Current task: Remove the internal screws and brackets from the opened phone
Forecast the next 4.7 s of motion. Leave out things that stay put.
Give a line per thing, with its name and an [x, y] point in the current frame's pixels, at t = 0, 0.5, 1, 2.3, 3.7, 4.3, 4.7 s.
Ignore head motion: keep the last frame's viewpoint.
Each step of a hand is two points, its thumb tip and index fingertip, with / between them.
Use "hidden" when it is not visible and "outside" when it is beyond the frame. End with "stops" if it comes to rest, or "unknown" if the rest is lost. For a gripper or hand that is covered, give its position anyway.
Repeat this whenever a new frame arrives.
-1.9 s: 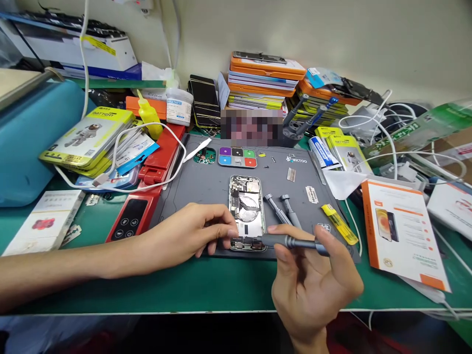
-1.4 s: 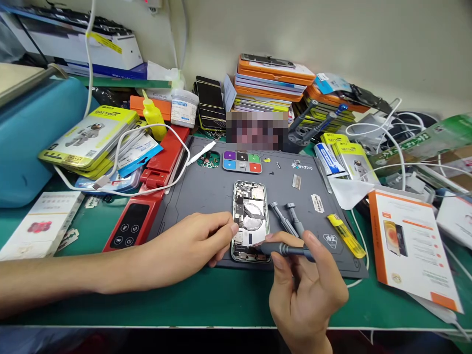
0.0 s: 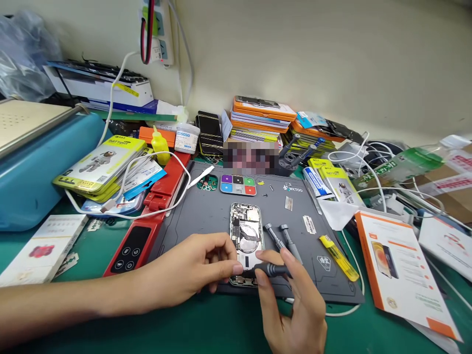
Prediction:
gray precision screwdriver: [271, 269] [289, 293] [290, 286] [296, 271] [323, 289] [326, 275] [325, 273]
left hand: [250, 266]/[233, 271] [244, 275]/[242, 280] [243, 275]/[238, 281] [248, 286]/[234, 290] [262, 268]/[257, 272] [265, 278]/[253, 270] [262, 276]/[252, 270]
right hand: [261, 271]/[283, 251] [278, 286]/[317, 269] [278, 283]/[312, 262] [285, 272]/[313, 252] [300, 281]/[333, 270] [312, 276]/[352, 258] [312, 275]/[350, 254]

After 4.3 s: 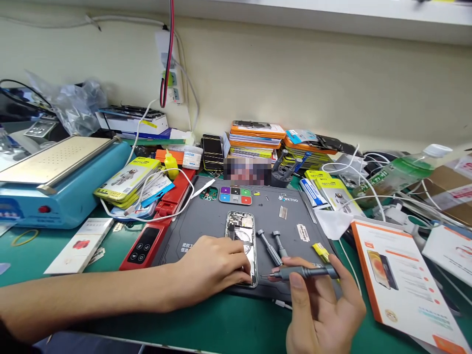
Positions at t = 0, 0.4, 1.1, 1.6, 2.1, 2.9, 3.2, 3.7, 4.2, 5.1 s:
gray precision screwdriver: [302, 272] [302, 271] [298, 269] [296, 269] [295, 270] [299, 268] [296, 266] [285, 264] [245, 264] [233, 273]
small black phone speaker module: hidden hidden hidden hidden hidden [244, 276] [207, 218] [203, 215] [204, 213] [200, 209]
left hand: [252, 278]/[244, 273] [251, 277]/[244, 273] [249, 278]/[241, 272] [249, 278]/[241, 271] [250, 280]/[242, 272] [236, 267]/[239, 269] [204, 216]/[206, 217] [200, 210]/[201, 215] [200, 212]/[201, 213] [217, 252]/[220, 250]
right hand: [291, 273]/[325, 257] [291, 273]/[323, 253] [290, 271]/[321, 252] [289, 269]/[323, 250] [286, 269]/[317, 249] [288, 265]/[318, 247] [287, 263]/[316, 244] [273, 264]/[301, 241] [238, 273]/[250, 248] [239, 289]/[235, 256]

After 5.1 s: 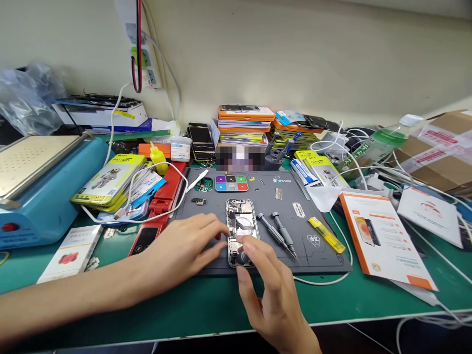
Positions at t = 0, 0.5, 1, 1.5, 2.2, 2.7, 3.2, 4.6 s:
gray precision screwdriver: [244, 257] [259, 252] [306, 248] [300, 228] hidden hidden [268, 214] [268, 214]
gray precision screwdriver: [284, 232] [284, 232] [284, 232] [284, 232] [293, 222] [288, 222] [269, 220] [238, 221]
left hand: [223, 239]/[225, 236] [232, 258]/[233, 261] [232, 253]/[234, 258] [231, 254]/[232, 260] [230, 255]/[229, 258] [224, 241]/[222, 242] [222, 239]/[221, 242] [220, 236]/[224, 238]
right hand: [250, 269]/[245, 241] [253, 259]/[270, 233] [298, 250]/[340, 230] [299, 227]/[299, 218] [287, 216]/[293, 221] [277, 228]/[288, 218] [265, 229]/[290, 204] [240, 236]/[248, 208]

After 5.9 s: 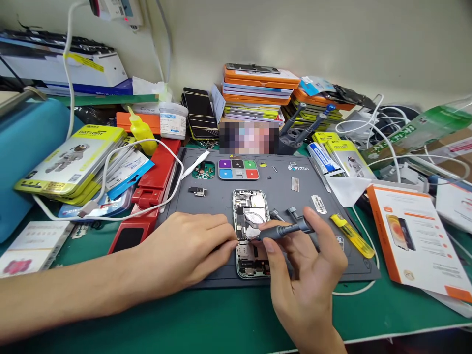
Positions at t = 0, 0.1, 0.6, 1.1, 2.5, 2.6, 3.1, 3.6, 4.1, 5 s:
gray precision screwdriver: [283, 230] [283, 228] [276, 228] [263, 232] [299, 236] [293, 232] [279, 228] [278, 229] [279, 231] [290, 232]
left hand: [233, 241]/[229, 249] [231, 239]/[222, 249] [226, 235]/[219, 246] [232, 236]/[226, 245] [242, 236]/[244, 240] [240, 233]/[243, 237] [240, 236]/[240, 237] [239, 238]/[245, 239] [240, 241]/[240, 244] [243, 241]/[238, 243]
right hand: [268, 242]/[307, 210] [267, 241]/[306, 207] [263, 243]/[297, 209] [263, 249]/[279, 215] [285, 245]/[326, 216] [283, 243]/[321, 211] [272, 241]/[302, 206] [272, 241]/[301, 206] [271, 242]/[301, 208] [282, 243]/[315, 209]

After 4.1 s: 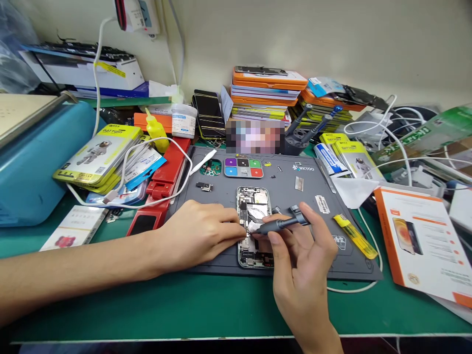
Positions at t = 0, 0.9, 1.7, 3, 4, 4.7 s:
gray precision screwdriver: [279, 224] [289, 225] [284, 223] [302, 226] [302, 225] [299, 223]
tiny silver metal bracket: hidden hidden [249, 236] hidden [217, 203] [217, 203]
left hand: [242, 233]/[242, 236] [244, 234]/[240, 236] [243, 234]/[239, 236] [216, 194]/[215, 200] [202, 191]/[211, 201] [211, 191]/[213, 196]
right hand: [271, 235]/[300, 203] [281, 236]/[313, 205] [285, 231]/[306, 198] [296, 231]/[330, 203] [294, 233]/[326, 204] [293, 231]/[324, 201]

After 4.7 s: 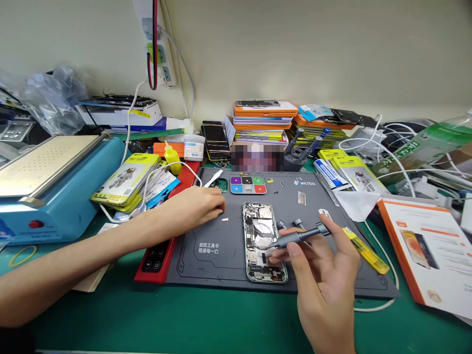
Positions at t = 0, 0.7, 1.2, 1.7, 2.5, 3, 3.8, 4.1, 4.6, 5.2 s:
gray precision screwdriver: [298, 236] [287, 247] [271, 251] [259, 254] [285, 247] [283, 246] [279, 247] [277, 249] [270, 254] [274, 249]
left hand: [218, 209]/[220, 213] [249, 252]/[241, 256] [244, 242]/[239, 247] [244, 244]/[239, 251] [250, 261]/[246, 262] [249, 251]/[241, 260] [246, 246]/[240, 250] [246, 249]/[242, 252] [250, 255]/[248, 258] [248, 256]/[248, 259]
right hand: [293, 243]/[317, 215] [276, 258]/[303, 227] [264, 264]/[280, 234] [259, 265]/[264, 238] [272, 258]/[302, 225] [271, 256]/[298, 223] [267, 260]/[292, 226] [267, 262]/[287, 228] [264, 267]/[275, 236] [269, 266]/[286, 230]

